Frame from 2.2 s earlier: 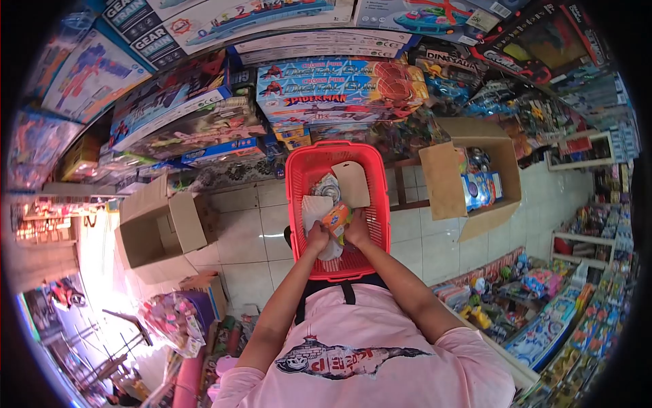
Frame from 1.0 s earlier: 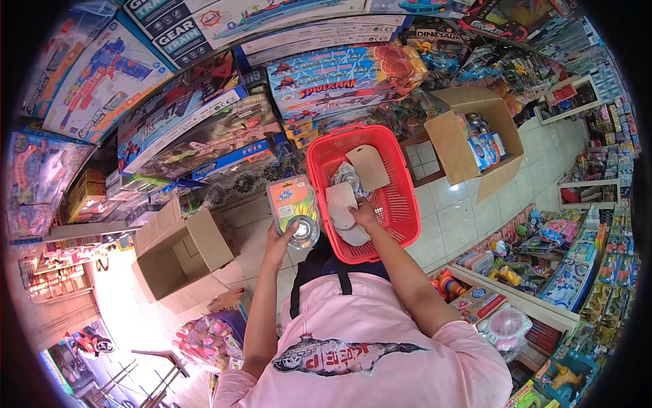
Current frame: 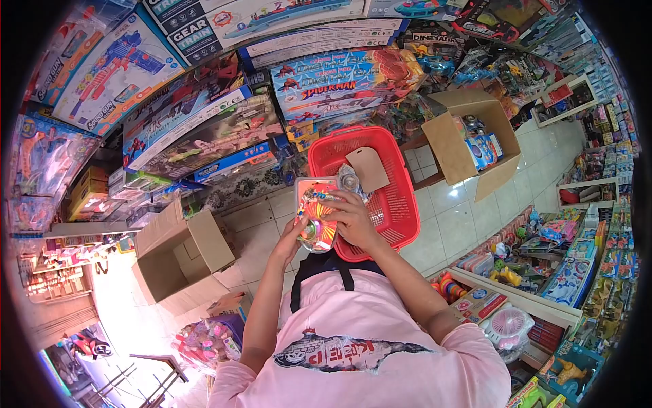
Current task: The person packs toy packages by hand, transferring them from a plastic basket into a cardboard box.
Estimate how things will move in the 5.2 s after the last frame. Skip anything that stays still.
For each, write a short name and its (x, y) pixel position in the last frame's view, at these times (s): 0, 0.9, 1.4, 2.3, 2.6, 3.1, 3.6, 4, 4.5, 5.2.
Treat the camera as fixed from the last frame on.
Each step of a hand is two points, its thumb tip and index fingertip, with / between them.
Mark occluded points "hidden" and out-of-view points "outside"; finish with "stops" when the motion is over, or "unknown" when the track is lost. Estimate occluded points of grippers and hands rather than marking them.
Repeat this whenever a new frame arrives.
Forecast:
red pack with green yo-yo: (318, 215) (299, 220) (303, 210) (434, 228) (450, 225) (450, 176) (439, 140) (452, 148) (468, 157) (493, 135)
red pack with blue yo-yo: (351, 226) (345, 218) (376, 208) (479, 249) (488, 252) (495, 211) (512, 147) (490, 123) (467, 127) (470, 123)
left hand: (303, 217)/(311, 214) (294, 226)/(293, 222) (300, 217)/(297, 212) (441, 236)/(430, 228) (461, 232)/(447, 224) (459, 180)/(450, 180) (450, 141)/(438, 142) (469, 150)/(455, 150) (486, 159)/(474, 159) (504, 137)/(490, 138)
right hand: (338, 219)/(327, 218) (349, 231)/(353, 218) (377, 216)/(375, 208) (482, 245)/(475, 239) (490, 248)/(484, 244) (495, 209)/(489, 206) (512, 151)/(511, 143) (494, 122)/(491, 121) (469, 127)/(469, 127) (511, 143)/(502, 139)

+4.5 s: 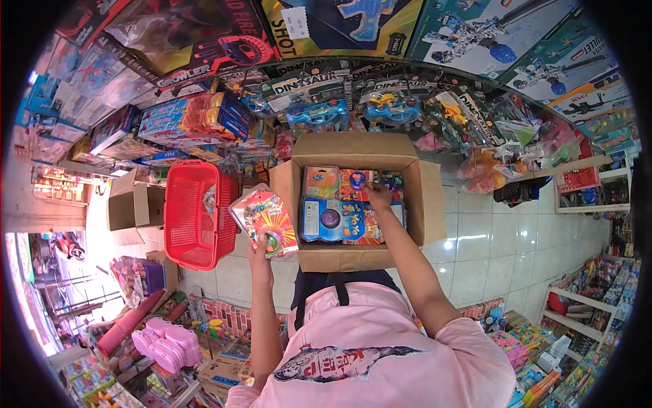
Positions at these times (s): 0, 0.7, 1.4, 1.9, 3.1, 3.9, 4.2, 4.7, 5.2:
silver yo-yo pack with orange-green card: hidden hidden (311, 212) (307, 212) (396, 197) (402, 203) (402, 203) hidden hidden
red pack with green yo-yo: (266, 222) (326, 208) (385, 190) (379, 187) stops
left hand: (261, 235)/(262, 228) (324, 218)/(320, 211) (320, 227)/(315, 217) (316, 226)/(311, 217) (389, 210)/(395, 199) (275, 256)/(274, 255) (292, 319)/(294, 314) (249, 303)/(253, 303) (254, 328)/(257, 329)
right hand: (361, 185)/(369, 185) (342, 231)/(342, 218) (395, 193)/(395, 190) (390, 189)/(396, 184) (398, 215)/(406, 202) (424, 238)/(425, 240) (381, 275)/(382, 274) (324, 271)/(329, 271) (281, 266)/(286, 265)

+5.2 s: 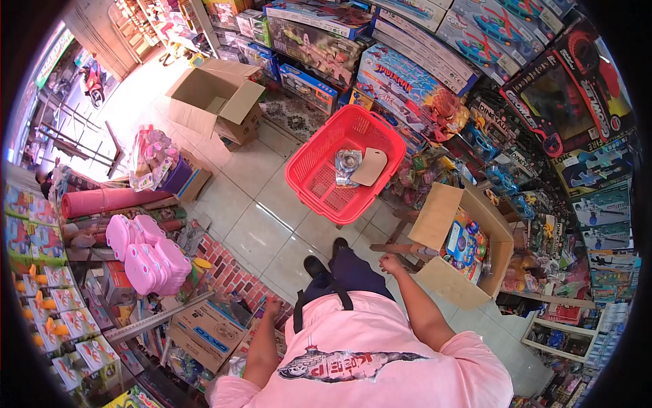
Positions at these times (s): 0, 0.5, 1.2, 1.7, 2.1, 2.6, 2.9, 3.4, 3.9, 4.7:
blue patterned pack with silver yo-yo: (347, 167) (347, 167) (347, 165) (343, 158) (334, 165) (320, 167) (313, 174) (293, 220) (312, 288) (407, 284)
blue yo-yo pack with beige card back: (370, 166) (370, 166) (370, 166) (370, 166) (370, 166) (352, 163) (348, 163) (338, 172) (366, 243) (465, 271)
left hand: (282, 300)/(283, 303) (265, 181)/(265, 182) (337, 163)/(335, 163) (345, 156)/(337, 152) (334, 154)/(329, 150) (313, 158)/(310, 152) (302, 164)/(300, 159) (278, 211)/(276, 204) (306, 286)/(297, 274) (408, 276)/(401, 267)
right hand: (378, 260)/(379, 261) (399, 169)/(401, 165) (349, 162)/(356, 161) (347, 157)/(352, 157) (351, 165)/(348, 162) (336, 172)/(366, 166) (346, 165)/(368, 163) (343, 178)/(343, 173) (373, 259)/(364, 249) (485, 270)/(471, 265)

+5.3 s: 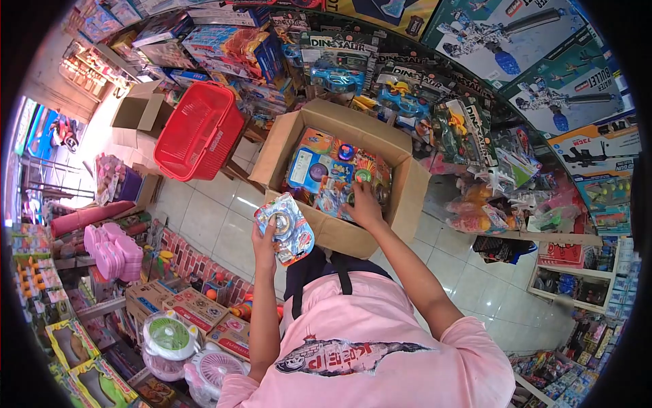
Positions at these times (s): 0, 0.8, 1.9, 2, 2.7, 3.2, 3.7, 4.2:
blue patterned pack with silver yo-yo: (285, 230) (310, 197) (311, 181) (311, 181) (311, 181) hidden hidden hidden
blue yo-yo pack with beige card back: (336, 198) (356, 202) (356, 202) (356, 202) (356, 202) hidden hidden hidden
left hand: (272, 220)/(268, 212) (302, 192)/(293, 185) (276, 221)/(262, 211) (273, 229)/(260, 221) (263, 233)/(256, 220) (282, 202)/(280, 182) (265, 201)/(261, 191) (254, 186)/(253, 177)
right hand: (347, 206)/(354, 186) (331, 202)/(332, 194) (380, 209)/(383, 200) (396, 225)/(401, 216) (384, 260)/(374, 259) (357, 235)/(366, 220) (391, 237)/(398, 236) (375, 245)/(394, 237)

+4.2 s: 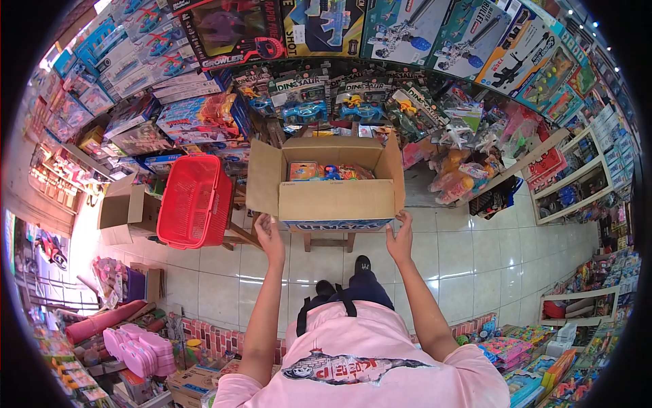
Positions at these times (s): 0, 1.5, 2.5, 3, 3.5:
cardboard box of toy packs: (332, 184) (336, 200) (336, 194) (338, 199) (337, 203)
left hand: (272, 219)/(266, 214) (297, 236)/(284, 232) (296, 167)/(286, 159) (279, 168)/(285, 168) (287, 181)/(284, 176)
right hand: (391, 226)/(402, 211) (377, 228)/(393, 225) (375, 162)/(384, 156) (394, 167)/(388, 167) (384, 177)/(388, 173)

